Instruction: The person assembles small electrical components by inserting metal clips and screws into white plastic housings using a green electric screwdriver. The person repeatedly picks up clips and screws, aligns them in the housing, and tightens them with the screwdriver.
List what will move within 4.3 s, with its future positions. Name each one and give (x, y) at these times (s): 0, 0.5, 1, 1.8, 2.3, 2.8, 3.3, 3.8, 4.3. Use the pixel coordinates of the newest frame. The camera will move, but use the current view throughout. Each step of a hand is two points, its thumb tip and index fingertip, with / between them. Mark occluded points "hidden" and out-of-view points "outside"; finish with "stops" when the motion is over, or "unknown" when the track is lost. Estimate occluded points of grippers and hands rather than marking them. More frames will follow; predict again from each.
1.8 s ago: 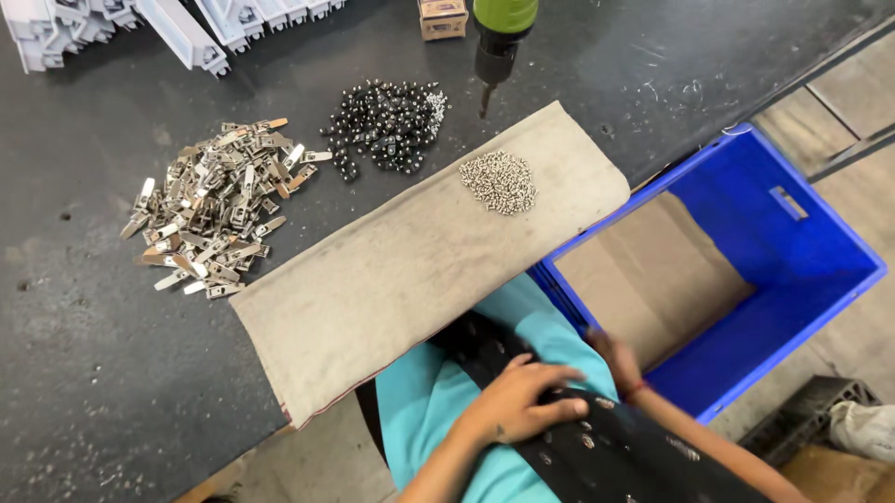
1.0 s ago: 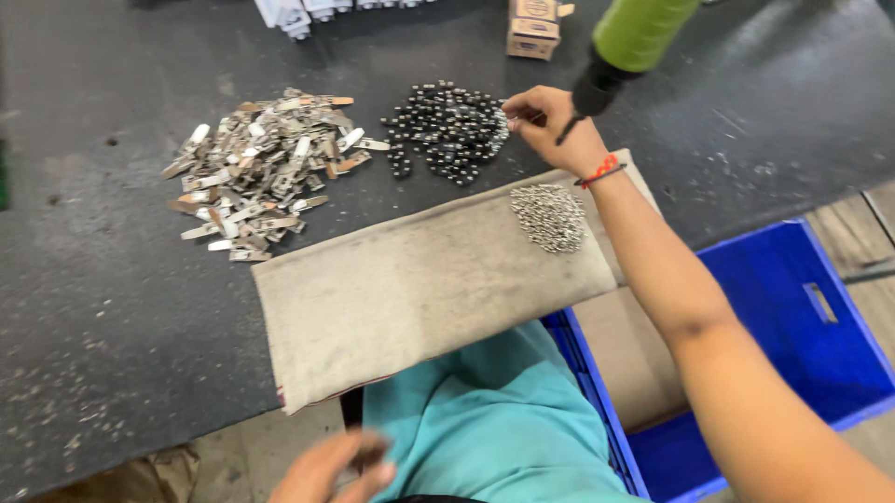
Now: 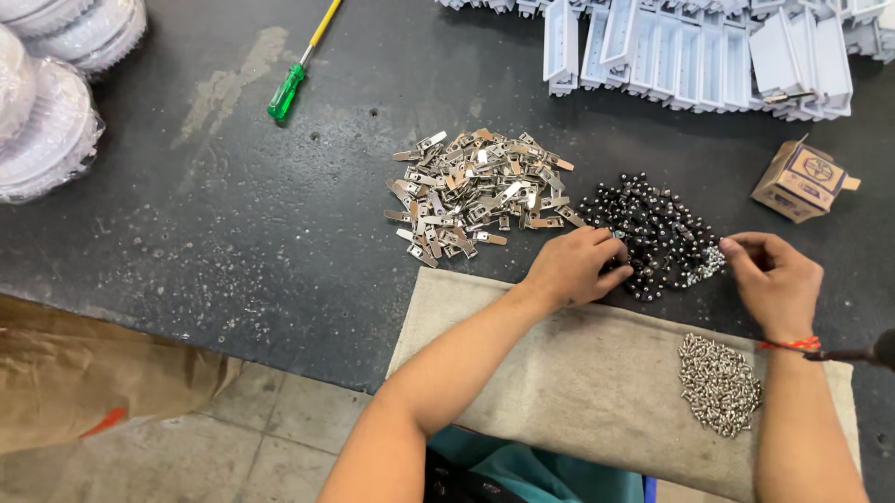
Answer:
bunch of tiny silver screws: (706, 264) (706, 264) (706, 264) (706, 264) (706, 264) (706, 264) (706, 264) (693, 265) (679, 264)
left hand: (628, 272)/(617, 260) (626, 267)/(616, 260) (628, 270)/(617, 263) (617, 272)/(609, 263) (603, 277)/(608, 255) (598, 279)/(607, 267) (599, 279)/(606, 261) stops
right hand: (730, 244)/(734, 246) (729, 238)/(733, 241) (732, 240)/(735, 243) (721, 240)/(728, 239) (716, 244)/(720, 238) (696, 242)/(702, 231) (668, 215)/(673, 209) (655, 274)/(663, 251) (714, 241)/(714, 228)

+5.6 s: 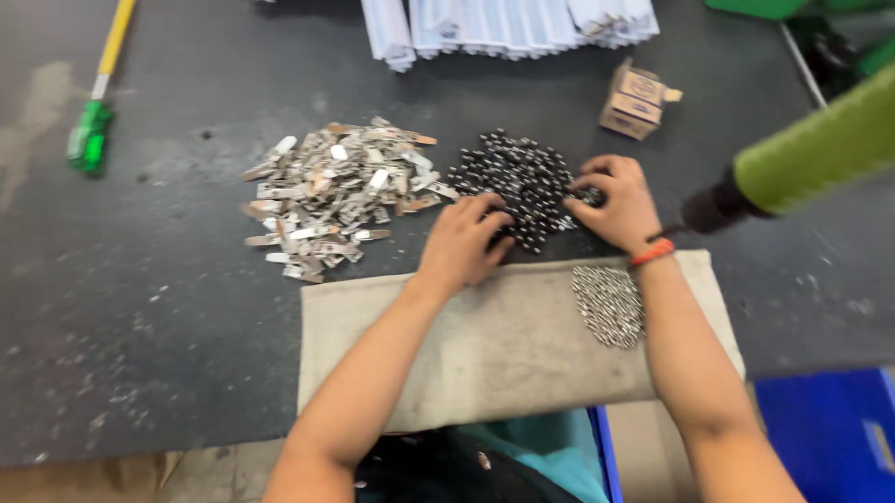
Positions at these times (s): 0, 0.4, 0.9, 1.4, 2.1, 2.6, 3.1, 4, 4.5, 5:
small printed cardboard box: (635, 102) (635, 102) (635, 102) (625, 107) (519, 200) (517, 213) (499, 190) (522, 215) stops
bunch of tiny silver screws: (580, 205) (566, 204) (568, 208) (585, 199) (585, 199) (585, 199) (577, 202) (592, 226) (602, 225) (608, 228)
left hand: (508, 241)/(506, 220) (494, 245)/(493, 225) (496, 246)/(495, 226) (504, 230)/(502, 215) (504, 241)/(489, 168) (516, 257)/(509, 204) (509, 228)/(486, 189) (524, 251)/(503, 205) stops
right hand: (571, 203)/(578, 189) (578, 181)/(576, 172) (550, 234)/(555, 221) (610, 85)/(653, 83) (521, 259)/(539, 233) (608, 209)/(612, 181) (556, 221)/(573, 169) (577, 238)/(572, 207) (621, 259)/(582, 225) (617, 215)/(608, 210)

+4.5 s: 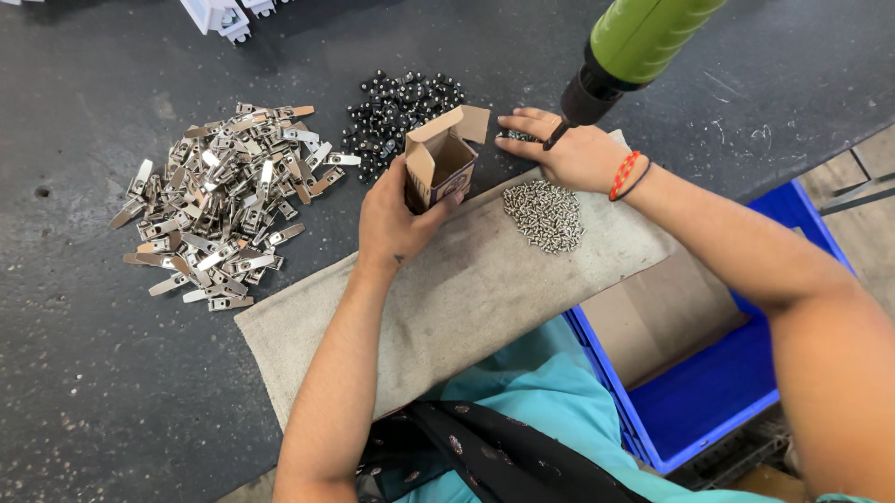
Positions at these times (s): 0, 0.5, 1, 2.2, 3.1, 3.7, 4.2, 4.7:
small printed cardboard box: (442, 161) (440, 156) (443, 155) (410, 137) (415, 148) (430, 153) (424, 149) (417, 149)
bunch of tiny silver screws: (519, 137) (526, 138) (459, 124) (499, 132) (509, 145) (518, 131) (506, 136) hidden
left hand: (458, 197)/(423, 159) (457, 193)/(424, 153) (462, 192)/(427, 163) (441, 170)/(400, 150) (438, 180)/(400, 153) (452, 187)/(410, 153) (447, 184)/(406, 158) (444, 182)/(401, 156)
right hand: (549, 163)/(503, 143) (532, 121)/(522, 119) (476, 132)/(457, 117) (484, 143)/(479, 129) (539, 165)/(499, 154) (514, 133)/(506, 131) (485, 95)/(478, 82) (507, 158)/(492, 146)

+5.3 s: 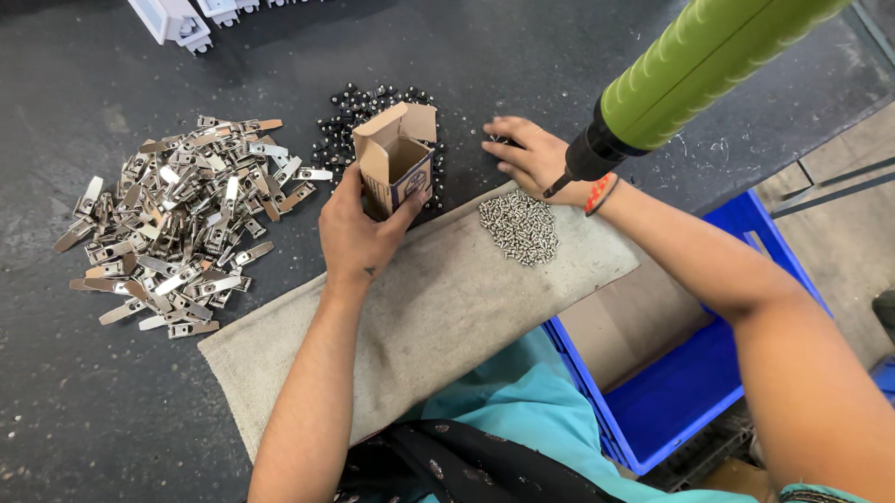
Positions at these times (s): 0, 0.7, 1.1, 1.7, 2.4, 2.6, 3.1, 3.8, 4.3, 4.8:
small printed cardboard box: (396, 159) (398, 160) (408, 156) (414, 160) (434, 179) (431, 179) (436, 186) (434, 196) (420, 189) hidden
left hand: (422, 195)/(377, 163) (422, 196)/(377, 162) (426, 192)/(384, 159) (421, 186)/(366, 130) (440, 202)/(401, 149) (442, 199)/(377, 142) (438, 214)/(389, 131) (430, 213)/(408, 148) (419, 210)/(399, 156) (357, 180)/(327, 147)
right hand: (504, 166)/(487, 145) (521, 157)/(513, 157) (476, 124)/(468, 116) (463, 168)/(450, 104) (460, 156)/(467, 127) (453, 147)/(445, 142) (457, 154)/(452, 149) (438, 205)/(433, 173) (439, 217)/(431, 148) (570, 46)/(592, 16)

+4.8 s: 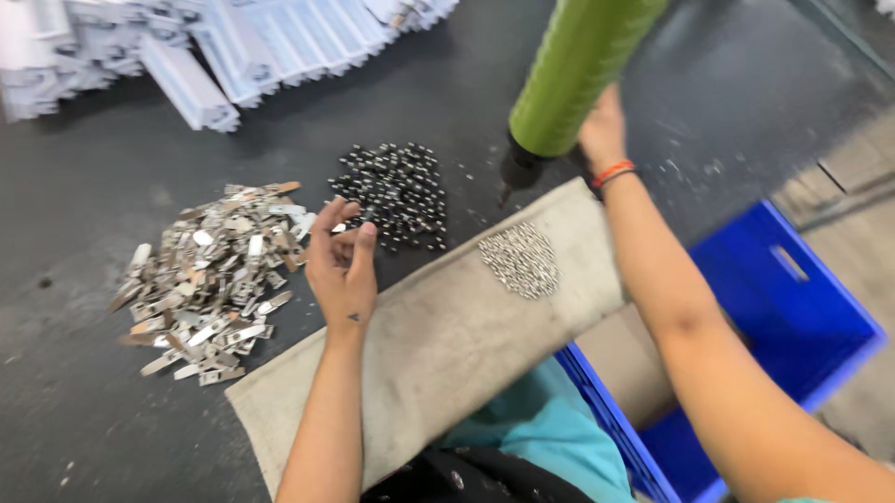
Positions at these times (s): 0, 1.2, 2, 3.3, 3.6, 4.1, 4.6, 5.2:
small printed cardboard box: hidden (577, 36) (562, 52) (458, 161) (461, 169) (470, 184) stops
left hand: (370, 227)/(342, 200) (340, 238)/(326, 221) (331, 276)/(317, 269) (461, 192)/(436, 147) (458, 198)/(438, 161) (466, 203)/(454, 173) (465, 200)/(438, 179) (461, 203)/(440, 160)
right hand: (562, 89)/(581, 60) (594, 59)/(589, 58) (603, 37)/(598, 44) (471, 124)/(464, 111) (487, 155)/(478, 138) (478, 170)/(478, 158) (483, 179)/(478, 165) (480, 199)/(468, 179)

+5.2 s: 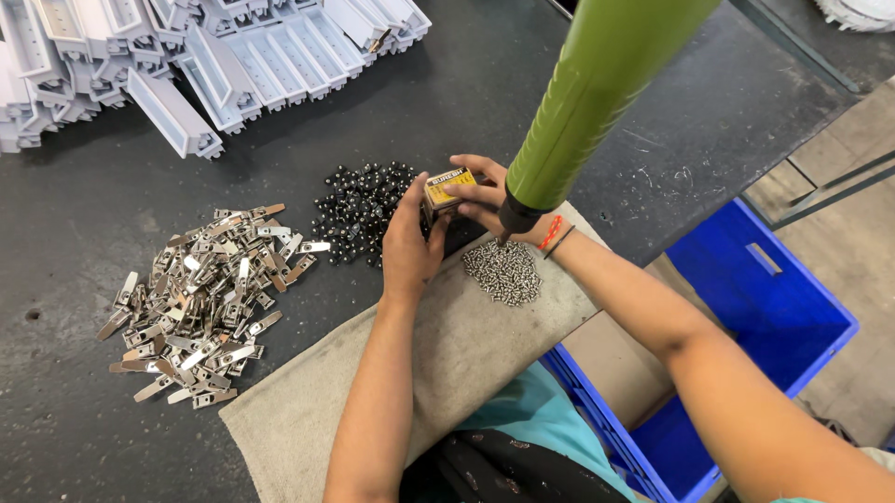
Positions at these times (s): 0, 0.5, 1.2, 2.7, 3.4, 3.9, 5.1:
small printed cardboard box: (449, 193) (452, 190) (615, 62) (608, 73) stops
green electric screwdriver: (593, 95) (593, 95) (593, 95) (593, 95) (593, 95) (525, 170) (517, 241)
white plastic housing: (173, 113) (173, 113) (173, 113) (388, 353) (434, 346) stops
left hand: (445, 215)/(423, 175) (443, 214)/(442, 194) (427, 212)/(412, 194) (314, 360)/(350, 350) (436, 320)/(404, 293) (362, 247)/(358, 231) (389, 243)/(380, 244)
right hand: (465, 211)/(452, 192) (465, 216)/(466, 199) (628, 32)/(637, 57) (578, 195)/(572, 186) (488, 344)/(480, 301) (586, 60)/(589, 39) (499, 242)/(515, 217)

